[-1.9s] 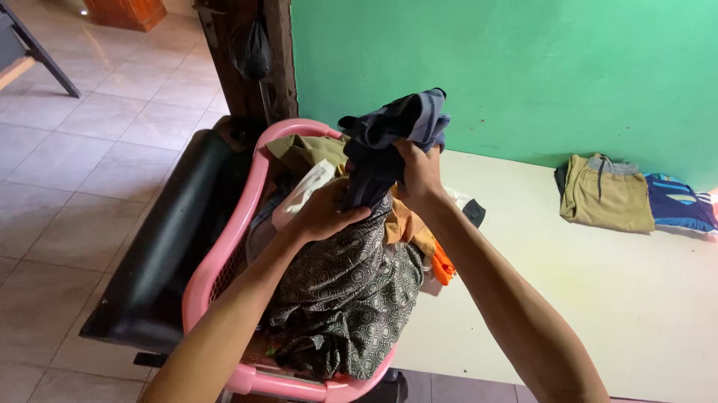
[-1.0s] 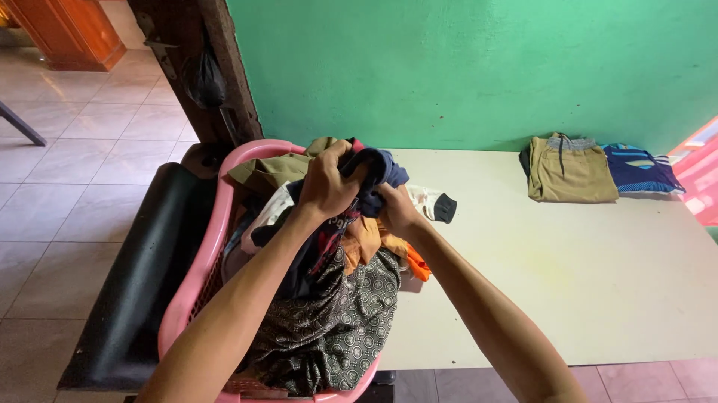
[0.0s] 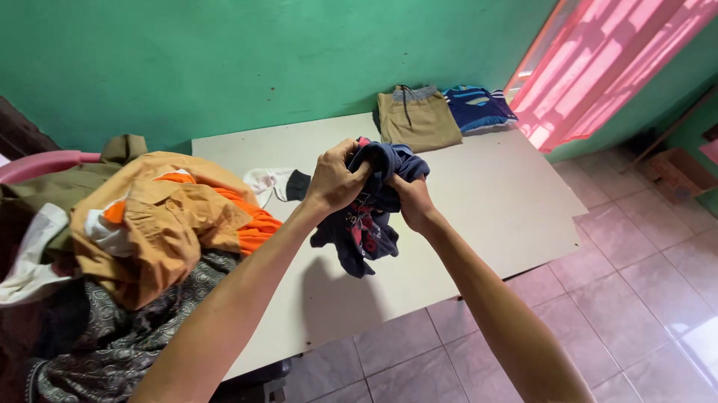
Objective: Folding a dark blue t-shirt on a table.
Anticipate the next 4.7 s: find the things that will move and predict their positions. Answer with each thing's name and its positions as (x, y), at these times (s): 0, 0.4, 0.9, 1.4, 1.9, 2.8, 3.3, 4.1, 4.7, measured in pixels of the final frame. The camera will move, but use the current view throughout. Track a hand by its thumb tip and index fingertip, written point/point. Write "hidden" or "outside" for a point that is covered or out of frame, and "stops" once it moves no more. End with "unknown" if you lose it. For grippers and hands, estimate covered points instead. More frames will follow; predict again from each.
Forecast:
dark blue t-shirt: (366, 207) (401, 234) (398, 205) (369, 183) (356, 178) (350, 170) (338, 179) (350, 165) (360, 166)
left hand: (372, 159)/(363, 155) (422, 180)/(415, 171) (392, 143)/(381, 137) (356, 139)/(355, 148) (339, 136)/(336, 144) (348, 181)/(342, 174) (346, 238)/(341, 240) (360, 208)/(349, 188) (351, 147)/(347, 150)
right hand: (385, 169)/(381, 171) (432, 192)/(430, 189) (416, 158)/(417, 171) (383, 147)/(390, 160) (365, 136)/(370, 143) (368, 193)/(367, 182) (366, 242)/(365, 241) (371, 191)/(359, 184) (372, 168)/(373, 171)

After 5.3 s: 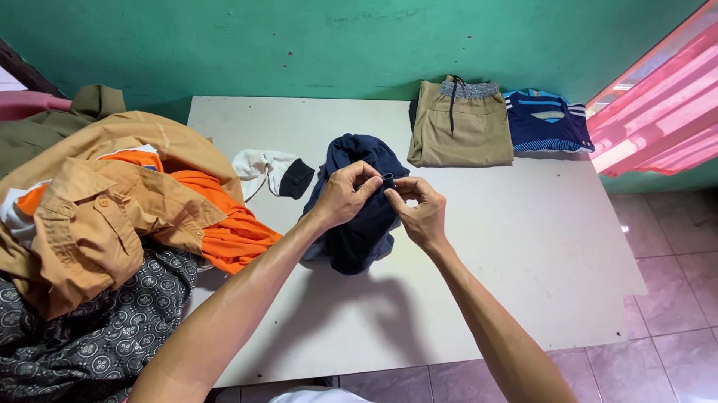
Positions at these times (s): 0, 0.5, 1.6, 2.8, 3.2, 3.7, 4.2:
dark blue t-shirt: (357, 218) (358, 219) (365, 210) (350, 284) (416, 300) (496, 301) (453, 266)
left hand: (381, 179)/(376, 181) (387, 184)/(385, 177) (357, 182)/(353, 180) (287, 267)/(274, 250) (371, 275)/(367, 258) (538, 241)/(549, 220) (469, 204)/(467, 193)
right hand: (388, 190)/(395, 184) (405, 179)/(405, 183) (447, 174)/(443, 177) (399, 205)/(399, 205) (473, 227)/(466, 228) (623, 248)/(616, 249) (552, 212)/(549, 215)

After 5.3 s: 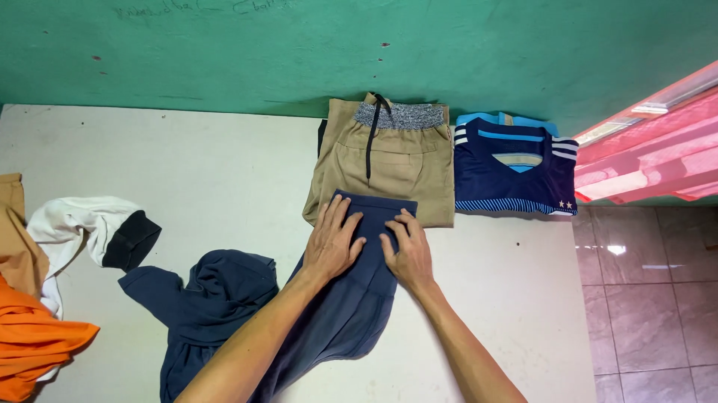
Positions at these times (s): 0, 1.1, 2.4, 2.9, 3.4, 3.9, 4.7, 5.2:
dark blue t-shirt: (309, 319) (271, 349) (255, 376) outside outside outside outside outside
left hand: (363, 240)/(359, 212) (260, 342)/(260, 318) outside/(204, 402) outside outside outside outside outside
right hand: (383, 237)/(389, 222) (331, 346)/(333, 323) outside outside outside/(309, 391) outside outside outside

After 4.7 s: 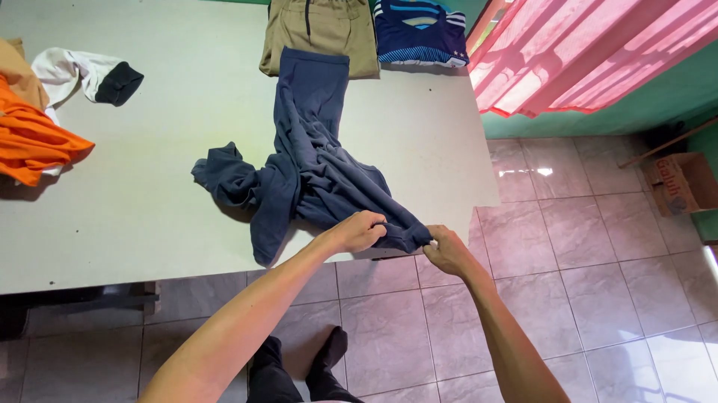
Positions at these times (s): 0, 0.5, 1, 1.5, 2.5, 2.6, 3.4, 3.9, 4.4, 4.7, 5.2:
dark blue t-shirt: (309, 174) (296, 163) (277, 156) (268, 156) (292, 178) (302, 172) (245, 147) (226, 155) (238, 141) (226, 154) (224, 162)
left hand: (381, 230)/(378, 234) (304, 201)/(307, 198) (197, 211)/(205, 208) (206, 204)/(196, 182) (241, 129)/(216, 110) (242, 131)/(230, 117) (168, 94)/(175, 101) (151, 163)/(161, 163) (172, 157)/(174, 147) (174, 133)/(166, 129) (192, 148)/(202, 141)
right hand: (427, 246)/(417, 236) (346, 194)/(346, 185) (225, 209)/(220, 202) (207, 178)/(204, 174) (261, 90)/(249, 92) (271, 84)/(259, 89) (233, 17)/(235, 33) (219, 111)/(224, 112) (232, 147)/(236, 152) (175, 137)/(182, 97) (187, 67)/(194, 63)

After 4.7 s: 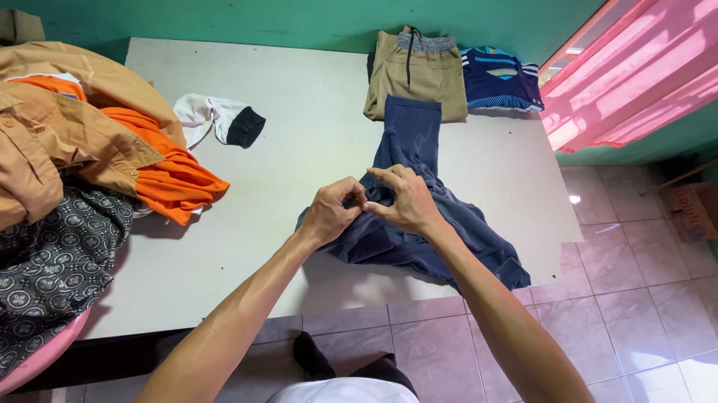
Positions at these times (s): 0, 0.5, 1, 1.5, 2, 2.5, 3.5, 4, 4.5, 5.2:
dark blue t-shirt: (413, 224) (410, 229) (431, 213) (417, 205) (417, 220) (403, 225) (390, 214) (352, 200) (349, 182) (353, 199)
left hand: (364, 203)/(358, 200) (375, 216)/(376, 207) (382, 236)/(372, 216) (355, 225)/(353, 218) (371, 267)/(344, 238) (335, 231)/(318, 228) (262, 162)/(253, 165) (219, 103)/(210, 105) (222, 82)/(217, 102) (234, 124)/(224, 113)
right hand: (366, 208)/(371, 171) (404, 155)/(407, 151) (491, 94)/(499, 96) (460, 106)/(469, 104) (390, 143)/(397, 143) (328, 171)/(327, 165) (326, 170)/(329, 165) (292, 117)/(299, 117) (296, 108)/(304, 104) (313, 133)/(311, 114)

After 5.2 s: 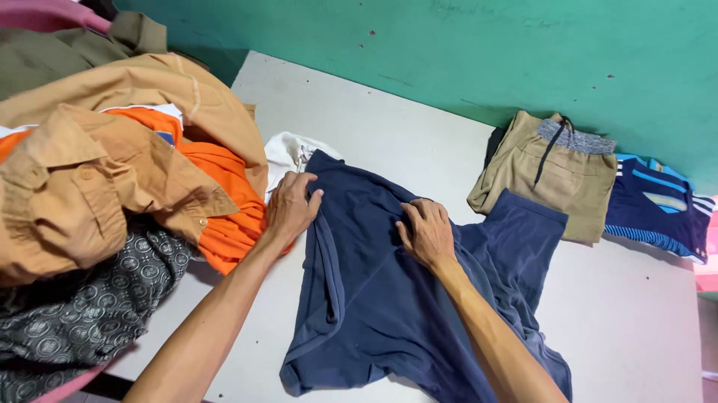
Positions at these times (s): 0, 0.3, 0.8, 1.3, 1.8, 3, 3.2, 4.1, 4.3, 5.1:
dark blue t-shirt: (415, 291) (435, 309) (435, 309) (438, 289) (442, 298) (422, 301) (424, 304) (395, 279) (395, 273) (426, 311)
left hand: (319, 191)/(313, 176) (323, 263)/(316, 247) (315, 375)/(305, 359) (304, 380)/(290, 375) (286, 373)/(284, 370) outside outside/(299, 395) outside outside outside
right hand: (398, 224)/(404, 204) (416, 284)/(421, 265) (386, 386)/(388, 368) (325, 371)/(327, 363) (312, 339)/(316, 348) outside outside outside outside outside

